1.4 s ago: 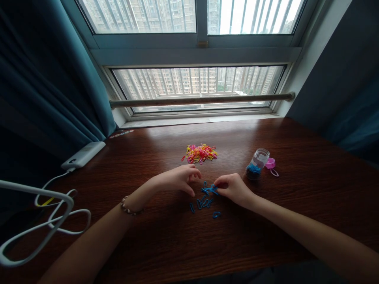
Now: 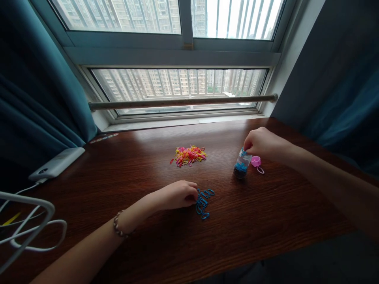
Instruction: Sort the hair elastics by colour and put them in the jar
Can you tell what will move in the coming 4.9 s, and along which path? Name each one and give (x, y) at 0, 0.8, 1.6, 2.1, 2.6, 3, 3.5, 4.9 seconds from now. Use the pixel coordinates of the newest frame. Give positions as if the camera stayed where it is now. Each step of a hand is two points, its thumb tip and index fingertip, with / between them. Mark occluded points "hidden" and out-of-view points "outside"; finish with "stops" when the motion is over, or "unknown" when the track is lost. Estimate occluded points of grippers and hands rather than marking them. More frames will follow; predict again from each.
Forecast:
bunch of blue hair elastics: (201, 196) (200, 200) (205, 198) (197, 186) (227, 147) (249, 147) (248, 152) hidden
bunch of blue hair elastics: hidden (206, 216) (206, 216) (200, 200) (199, 202) (199, 201) (198, 201) (247, 149)
left hand: (193, 203)/(194, 206) (198, 212)/(203, 200) (197, 206)/(201, 208) (194, 189)/(194, 189) (223, 150)/(224, 149) (246, 145)/(250, 148) (250, 149)/(254, 152) (182, 213)/(180, 208)
right hand: (250, 151)/(245, 153) (242, 168)/(237, 169) (214, 215)/(212, 201) (204, 202)/(202, 198) (205, 197)/(204, 201) (205, 197)/(203, 200) (205, 197)/(203, 199) (259, 142)/(254, 150)

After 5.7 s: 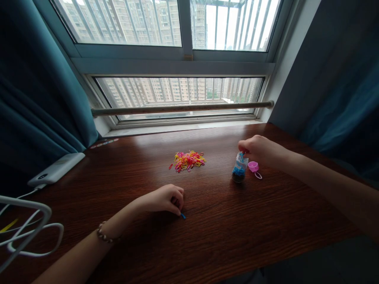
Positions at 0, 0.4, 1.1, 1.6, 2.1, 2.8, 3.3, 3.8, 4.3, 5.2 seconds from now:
blue hair elastic: (183, 216) (183, 216) (216, 165) (246, 155) hidden hidden hidden hidden hidden hidden
left hand: (182, 218)/(180, 213) (182, 217)/(180, 213) (213, 166)/(212, 166) (244, 154)/(244, 156) (222, 159)/(224, 158) (167, 165)/(167, 164) (174, 169)/(176, 168) (173, 168)/(178, 168) (173, 168)/(177, 167) (171, 167)/(173, 162)
right hand: (245, 154)/(243, 155) (247, 153)/(245, 155) (257, 166)/(254, 166) (248, 179)/(246, 182) (244, 188)/(242, 191) (204, 163)/(201, 163) (204, 164)/(200, 165) (207, 163)/(202, 163) (207, 164)/(204, 160) (204, 161)/(202, 160)

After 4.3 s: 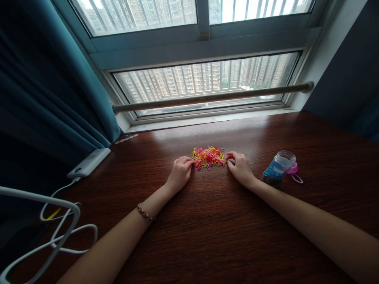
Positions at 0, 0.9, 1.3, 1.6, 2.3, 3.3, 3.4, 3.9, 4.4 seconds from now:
yellow hair elastic: hidden (224, 161) (208, 208) stops
yellow hair elastic: hidden (191, 160) (193, 163) (205, 179) (221, 212) stops
yellow hair elastic: hidden hidden hidden hidden hidden (220, 167) (220, 167) (219, 169) (207, 222)
left hand: (192, 165)/(196, 164) (190, 163)/(192, 158) (192, 164)/(195, 164) (205, 181)/(208, 182) (190, 164)/(194, 159) (189, 163)/(189, 163) (189, 163)/(190, 161) (189, 164)/(190, 162) (189, 164)/(191, 164)
right hand: (230, 161)/(225, 156) (227, 159)/(224, 157) (212, 185)/(210, 186) (226, 160)/(222, 154) (230, 156)/(224, 153) (220, 163)/(220, 163) (220, 164)/(219, 163) (219, 165)/(218, 165) (208, 196)/(205, 194)

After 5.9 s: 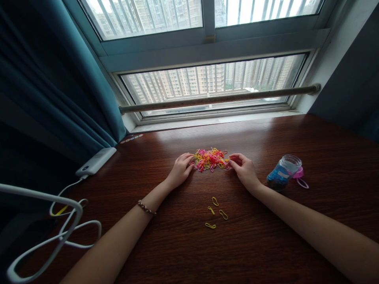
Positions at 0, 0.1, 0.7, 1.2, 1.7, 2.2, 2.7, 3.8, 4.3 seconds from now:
yellow hair elastic: (228, 161) (227, 161) (217, 214) stops
left hand: (194, 165)/(196, 158) (191, 163)/(192, 159) (193, 163)/(194, 164) (204, 176)/(208, 177) (196, 168)/(201, 164) (199, 170)/(202, 164) (192, 165)/(194, 164) (209, 188)/(215, 180) (196, 164)/(199, 159)
right hand: (229, 160)/(229, 158) (229, 160)/(228, 158) (219, 174)/(218, 178) (229, 163)/(223, 160) (227, 167)/(221, 166) (229, 164)/(222, 162) (223, 167)/(221, 163) (229, 165)/(221, 162) (231, 166)/(221, 164)

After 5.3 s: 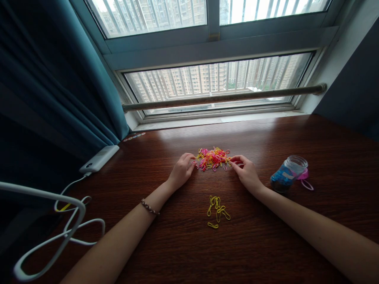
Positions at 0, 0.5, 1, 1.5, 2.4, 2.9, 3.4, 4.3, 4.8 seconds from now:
yellow hair elastic: (196, 158) (193, 159) (194, 160) (201, 165) (219, 204) hidden hidden hidden hidden
yellow hair elastic: hidden hidden hidden (227, 163) (229, 161) (215, 201) hidden hidden hidden
left hand: (195, 163)/(197, 160) (192, 161)/(193, 160) (192, 161)/(196, 159) (199, 168)/(201, 166) (211, 199)/(223, 194) (200, 166)/(203, 159) (197, 164)/(199, 156) (191, 160)/(192, 159) (190, 160)/(193, 159)
right hand: (231, 161)/(230, 161) (232, 160)/(233, 160) (233, 161)/(231, 153) (231, 167)/(227, 162) (232, 161)/(229, 159) (223, 184)/(216, 179) (227, 168)/(222, 167) (234, 160)/(229, 159) (233, 159)/(229, 160)

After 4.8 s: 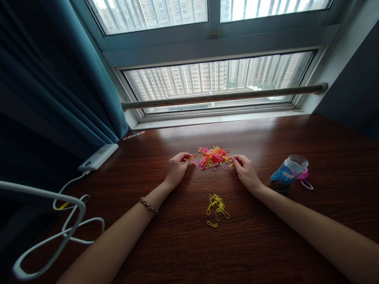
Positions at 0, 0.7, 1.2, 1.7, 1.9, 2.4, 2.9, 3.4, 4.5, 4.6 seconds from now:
yellow hair elastic: (230, 161) (230, 161) (216, 185) hidden hidden hidden hidden hidden hidden hidden
yellow hair elastic: (194, 156) (194, 159) (192, 158) (197, 161) (216, 193) hidden hidden hidden hidden hidden
yellow hair elastic: hidden hidden hidden hidden hidden hidden (221, 164) (217, 174) hidden hidden
left hand: (190, 159)/(192, 157) (192, 159)/(191, 160) (190, 158)/(192, 157) (197, 164)/(197, 161) (214, 192)/(217, 192) (208, 177)/(215, 173) (207, 175)/(212, 167) (199, 165)/(202, 165) (202, 169)/(209, 163) (202, 170)/(209, 163)
right hand: (233, 158)/(229, 159) (232, 159)/(228, 159) (220, 186)/(217, 186) (233, 160)/(228, 166) (233, 159)/(228, 159) (224, 169)/(218, 166) (225, 168)/(219, 166) (222, 173)/(222, 174) (229, 164)/(224, 157) (231, 163)/(225, 156)

